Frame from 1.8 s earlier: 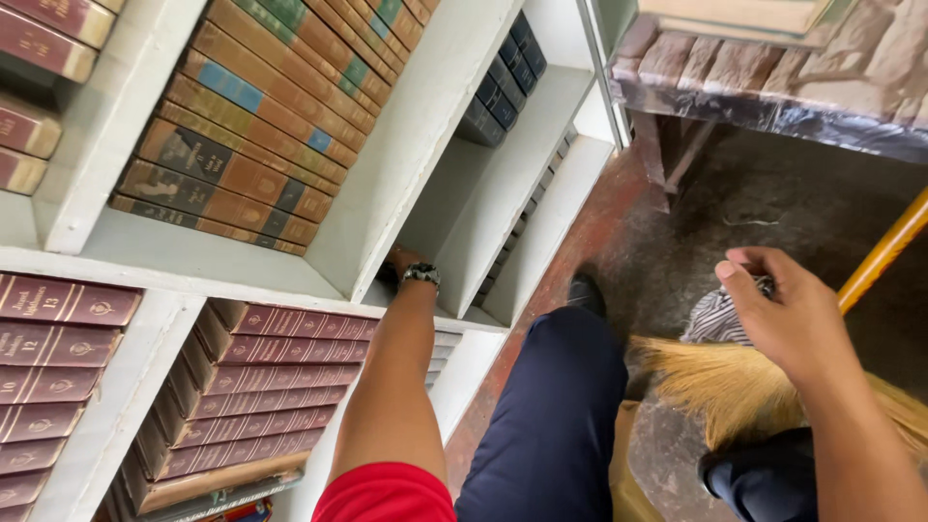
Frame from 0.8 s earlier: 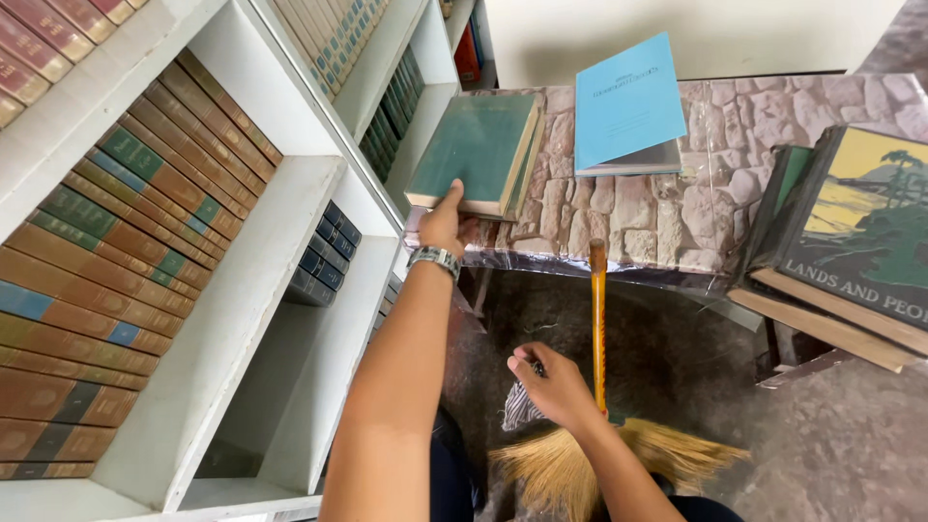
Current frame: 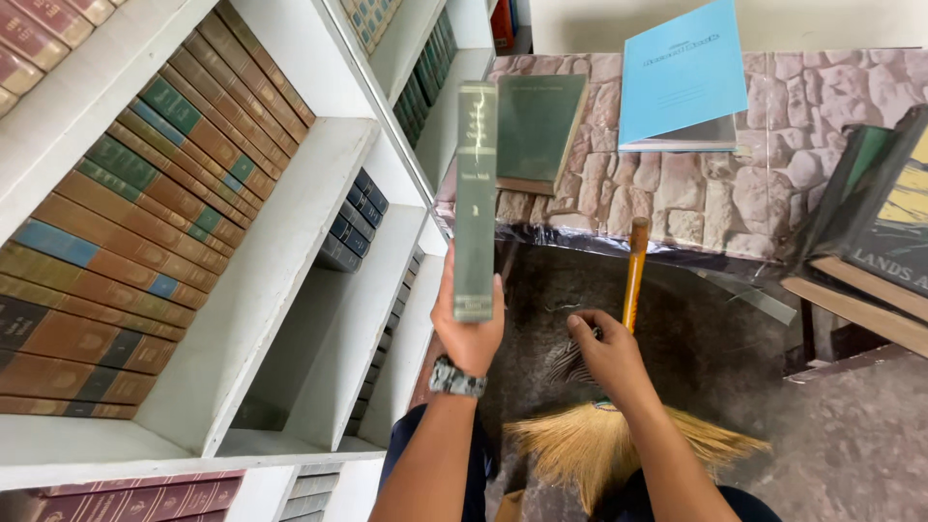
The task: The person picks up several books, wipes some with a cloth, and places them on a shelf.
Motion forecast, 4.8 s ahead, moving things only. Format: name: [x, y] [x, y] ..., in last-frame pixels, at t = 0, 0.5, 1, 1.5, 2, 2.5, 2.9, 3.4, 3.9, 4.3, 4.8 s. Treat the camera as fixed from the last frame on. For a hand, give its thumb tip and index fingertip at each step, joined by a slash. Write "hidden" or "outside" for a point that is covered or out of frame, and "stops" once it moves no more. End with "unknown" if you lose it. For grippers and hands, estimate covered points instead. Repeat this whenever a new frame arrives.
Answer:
green hardcover book: [476, 200] [570, 251] [610, 291] [571, 314] [462, 348] [343, 369] [323, 381] [317, 380] [293, 370] [290, 389] [269, 380]
striped cloth: [574, 358] [586, 351] [601, 382] [584, 392] [567, 401] [551, 410] [549, 406] [547, 409] [549, 405] [546, 405] [553, 398]
left hand: [497, 283]/[454, 249] [535, 325]/[526, 283] [525, 377]/[558, 333] [613, 313]/[547, 309] [443, 358]/[427, 353] [322, 374]/[305, 385] [283, 347]/[281, 385] [328, 353]/[276, 392] [272, 371]/[256, 384] [277, 377]/[284, 398] [328, 392]/[321, 360]
right hand: [576, 327]/[570, 326] [614, 298]/[569, 299] [579, 332]/[589, 316] [556, 370]/[575, 314] [536, 391]/[538, 331] [524, 390]/[529, 333] [525, 390]/[530, 339] [524, 389]/[529, 349] [526, 381]/[531, 350] stops

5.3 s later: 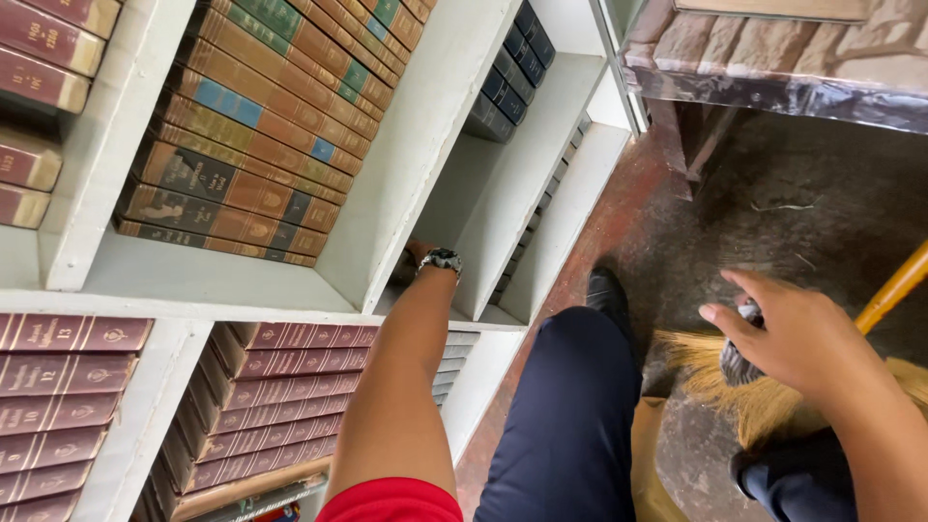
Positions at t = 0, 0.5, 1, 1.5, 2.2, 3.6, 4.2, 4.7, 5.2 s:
green hardcover book: [407, 261] [413, 263] [423, 272] stops
green hardcover book: [771, 7] [771, 7] [771, 7] outside [725, 24] [702, 163] [757, 248] [718, 162] [768, 237]
striped cloth: [741, 351] [742, 356] [762, 344] [759, 342] [773, 327] outside outside outside outside
left hand: [440, 282]/[432, 272] [464, 289]/[453, 261] [730, 202]/[715, 201] outside/[667, 8] [681, 97]/[676, 116] [609, 240]/[647, 205] [597, 237]/[650, 199] [610, 207]/[653, 179] [603, 215]/[705, 227]
right hand: [713, 319]/[731, 279] [713, 327]/[731, 286] [743, 314]/[752, 278] [739, 310]/[745, 276] [757, 301]/[772, 272] outside outside outside [874, 242]/outside

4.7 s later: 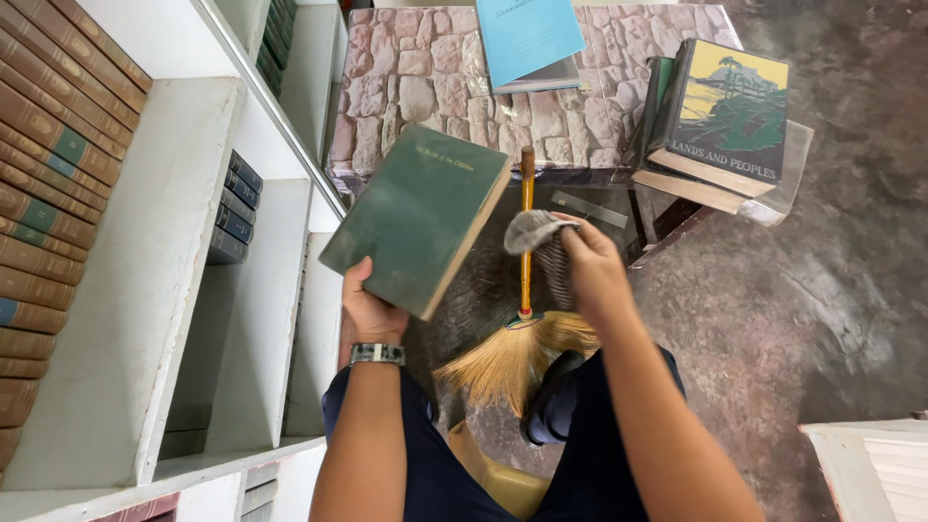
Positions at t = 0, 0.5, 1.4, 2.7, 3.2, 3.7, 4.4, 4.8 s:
green hardcover book: [418, 218] [461, 250] [375, 237] [462, 260] [453, 269] [320, 259] [200, 363] [197, 372]
striped cloth: [544, 246] [521, 204] [431, 284] [544, 300] [542, 266] [517, 280] [510, 287] [503, 296]
left hand: [368, 262]/[385, 240] [366, 267]/[428, 261] [359, 258]/[373, 253] [451, 282]/[431, 243] [442, 312]/[419, 273] [345, 305]/[331, 308] [183, 383]/[158, 361] [290, 338]/[253, 341]
right hand: [559, 239]/[549, 223] [502, 231]/[509, 187] [430, 312]/[431, 286] [514, 303]/[505, 276] [518, 280]/[515, 254] [503, 261]/[500, 257] [497, 267]/[492, 267] [489, 274]/[484, 273]

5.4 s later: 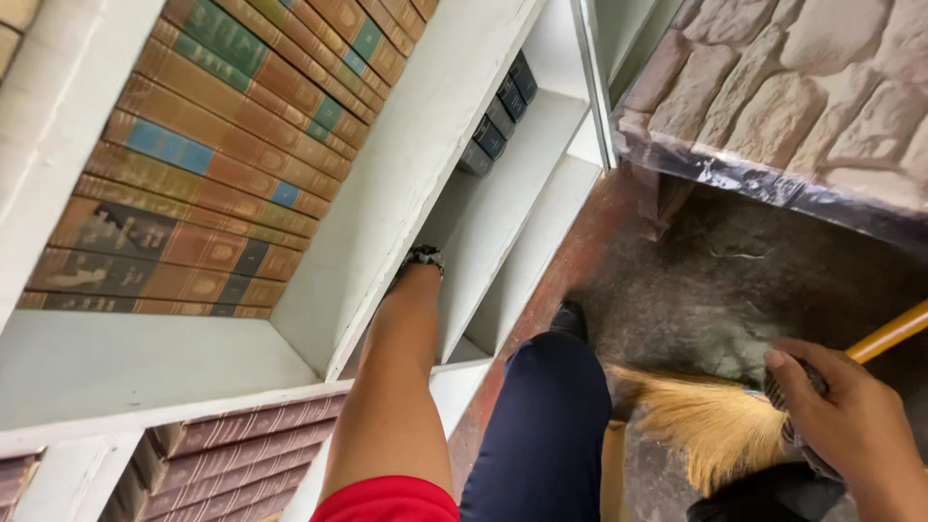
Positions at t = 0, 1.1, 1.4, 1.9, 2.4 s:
striped cloth: [790, 402] [842, 360] [838, 369] outside outside
left hand: [405, 351]/[410, 324] [794, 278]/[809, 262] [854, 288]/[857, 270] [867, 275]/[866, 264] [913, 318]/[916, 306]
right hand: [774, 365]/[772, 357] [796, 336]/[788, 321] [814, 346]/[811, 329] outside outside

